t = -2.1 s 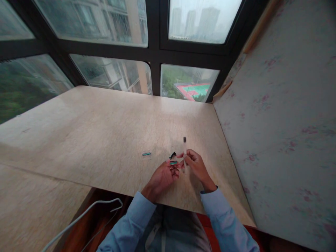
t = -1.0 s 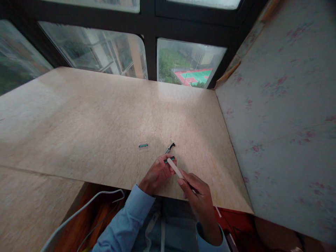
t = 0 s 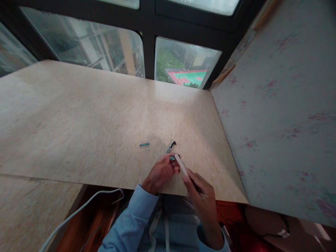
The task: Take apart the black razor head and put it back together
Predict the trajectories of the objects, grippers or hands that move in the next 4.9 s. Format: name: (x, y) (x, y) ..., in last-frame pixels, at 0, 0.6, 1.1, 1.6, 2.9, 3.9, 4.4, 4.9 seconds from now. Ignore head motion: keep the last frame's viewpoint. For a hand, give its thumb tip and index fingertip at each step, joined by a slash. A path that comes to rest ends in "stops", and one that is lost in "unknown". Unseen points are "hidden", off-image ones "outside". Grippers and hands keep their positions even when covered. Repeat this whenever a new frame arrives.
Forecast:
white toothbrush with dark bristles: (187, 176) (187, 178) (194, 174) (192, 175) (191, 175) (194, 173) (190, 173) (193, 173)
right hand: (185, 179)/(182, 170) (184, 180)/(181, 170) (191, 176)/(186, 167) (190, 177)/(184, 168) (188, 178)/(183, 169) (191, 174)/(186, 167) (186, 174)/(181, 166) (190, 175)/(185, 166)

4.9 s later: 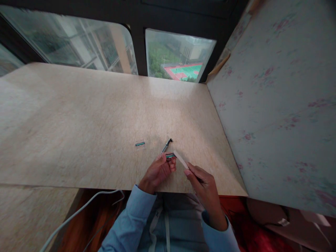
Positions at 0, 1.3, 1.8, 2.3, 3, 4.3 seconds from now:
left hand: (167, 153)/(171, 157) (166, 157)/(172, 157) (165, 159)/(172, 156) (167, 160)/(173, 157) (166, 158)/(172, 156) (165, 157)/(171, 154)
right hand: (186, 172)/(182, 164) (186, 171)/(182, 164) (180, 175)/(175, 167) (185, 172)/(181, 165) (186, 172)/(182, 165) (185, 175)/(180, 168)

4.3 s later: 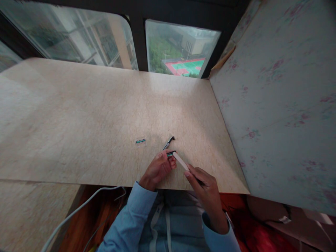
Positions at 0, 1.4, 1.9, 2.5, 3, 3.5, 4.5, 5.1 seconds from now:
white toothbrush with dark bristles: (190, 171) (184, 172) (189, 171) (191, 173) (185, 176) (186, 175) (191, 163) (190, 154)
left hand: (166, 154)/(172, 152) (166, 154)/(172, 152) (167, 152)/(173, 152) (168, 152)/(174, 153) (168, 155)/(175, 153) (169, 155)/(175, 152) (181, 159)/(175, 149) (181, 159)/(177, 151)
right hand: (186, 173)/(182, 165) (181, 174)/(176, 165) (186, 173)/(181, 165) (188, 175)/(184, 168) (182, 177)/(177, 170) (182, 176)/(177, 169) (190, 166)/(185, 161) (181, 155)/(179, 157)

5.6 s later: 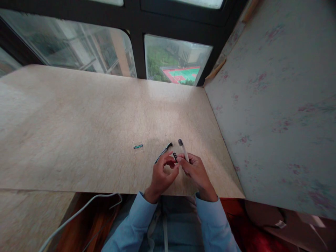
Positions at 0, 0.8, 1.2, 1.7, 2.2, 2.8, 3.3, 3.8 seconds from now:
white toothbrush with dark bristles: (187, 157) (188, 156) (186, 161) (180, 168) (182, 169) (181, 171) (179, 172) (183, 169)
black and green razor head: (175, 157) (176, 163) (169, 155) stops
left hand: (178, 165)/(173, 152) (172, 159)/(179, 160) (164, 154)/(170, 151) stops
right hand: (177, 157)/(176, 161) (178, 159)/(174, 162) (187, 162)/(178, 160) (178, 168)/(173, 164) (180, 169)/(174, 165) (179, 172)/(173, 167) (176, 173)/(171, 168) (180, 170)/(175, 166)

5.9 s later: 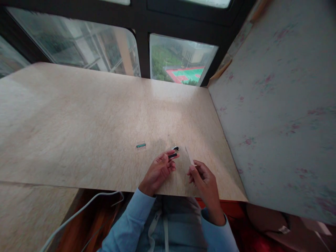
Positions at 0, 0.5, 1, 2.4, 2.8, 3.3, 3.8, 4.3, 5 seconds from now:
white toothbrush with dark bristles: (193, 164) (202, 154) (219, 156) (219, 159) stops
black and green razor head: (172, 156) (172, 155) (172, 155) (177, 160) (176, 163) (176, 168) (178, 170) (181, 167) (225, 163)
left hand: (168, 155)/(174, 152) (169, 154)/(173, 151) (170, 155)/(173, 151) (173, 162)/(176, 154) (174, 168)/(174, 155) (178, 175)/(179, 158) (179, 178)/(180, 165) (179, 167)/(181, 160) (178, 162)/(178, 156)
right hand: (192, 166)/(189, 163) (202, 156)/(199, 157) (220, 158)/(216, 150) (177, 166)/(177, 154) (175, 169)/(175, 156) (177, 176)/(174, 163) (178, 181)/(175, 163) (181, 174)/(180, 161) (226, 168)/(225, 158)

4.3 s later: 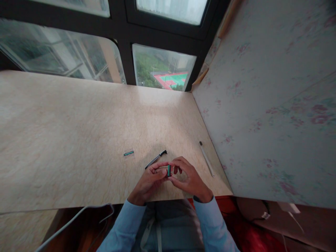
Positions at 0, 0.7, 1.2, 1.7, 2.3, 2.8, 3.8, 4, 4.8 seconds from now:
black and green razor head: (169, 171) (210, 161) (216, 167) stops
razor cartridge in clear case: (129, 153) (129, 153) (129, 153) (129, 153) (129, 153) (129, 153) (127, 156) (128, 163) (129, 162)
left hand: (167, 172)/(169, 164) (166, 166)/(167, 161) (165, 165)/(166, 160) (164, 165)/(166, 161) (164, 165)/(166, 161) (162, 168)/(166, 163) (129, 162)/(128, 151) (129, 169)/(126, 153) (128, 169)/(128, 154)
right hand: (170, 178)/(167, 165) (211, 167)/(210, 158) (215, 172)/(214, 164) (215, 174)/(211, 164) (216, 170)/(211, 161) (215, 169)/(211, 163) (179, 179)/(175, 172) (165, 178)/(160, 173) (129, 166)/(132, 165)

